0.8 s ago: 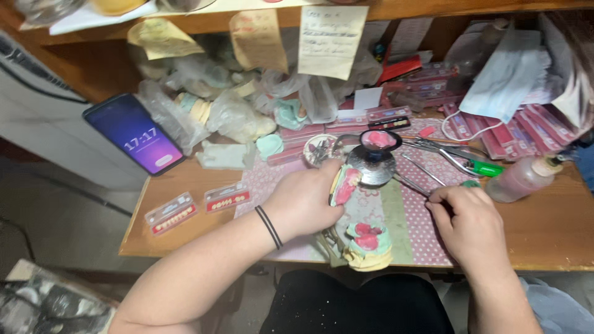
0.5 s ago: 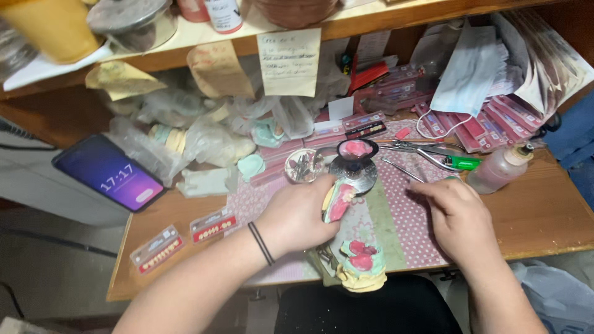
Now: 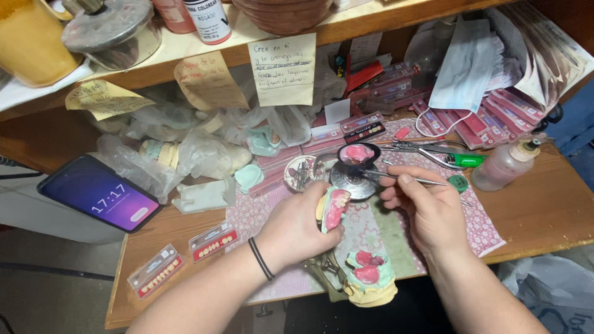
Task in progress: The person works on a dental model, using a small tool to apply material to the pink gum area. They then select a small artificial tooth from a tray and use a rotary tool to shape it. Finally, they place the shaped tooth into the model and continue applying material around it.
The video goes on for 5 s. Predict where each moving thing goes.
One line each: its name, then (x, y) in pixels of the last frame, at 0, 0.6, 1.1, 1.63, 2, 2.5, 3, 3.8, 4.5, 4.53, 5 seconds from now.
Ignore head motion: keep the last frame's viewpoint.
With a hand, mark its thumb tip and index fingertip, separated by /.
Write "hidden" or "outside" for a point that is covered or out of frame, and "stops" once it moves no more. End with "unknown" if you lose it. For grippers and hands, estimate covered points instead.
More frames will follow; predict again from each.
metal wax spatula: (401, 177) (401, 176) (403, 176) (411, 170) (409, 171) (399, 202) (394, 213) (414, 168) (412, 190) (407, 196) (394, 214)
right hand: (399, 176)/(390, 168) (414, 174)/(393, 167) (414, 174)/(394, 167) (423, 167)/(406, 164) (416, 168)/(401, 166) (412, 203)/(395, 201) (404, 220)/(389, 212) (428, 165)/(411, 162) (422, 187)/(404, 185) (420, 192)/(401, 190) (403, 218)/(384, 212)

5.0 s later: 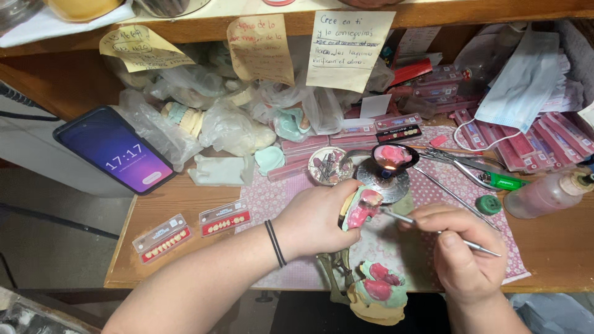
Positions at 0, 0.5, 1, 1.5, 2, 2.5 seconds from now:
metal wax spatula: (433, 229) (434, 234) (440, 221) (480, 200) (474, 187) (519, 191)
right hand: (445, 236)/(422, 225) (439, 237)/(418, 227) (453, 226)/(430, 215) (486, 199)/(468, 187) (484, 184)/(475, 179) (525, 189)/(516, 179)

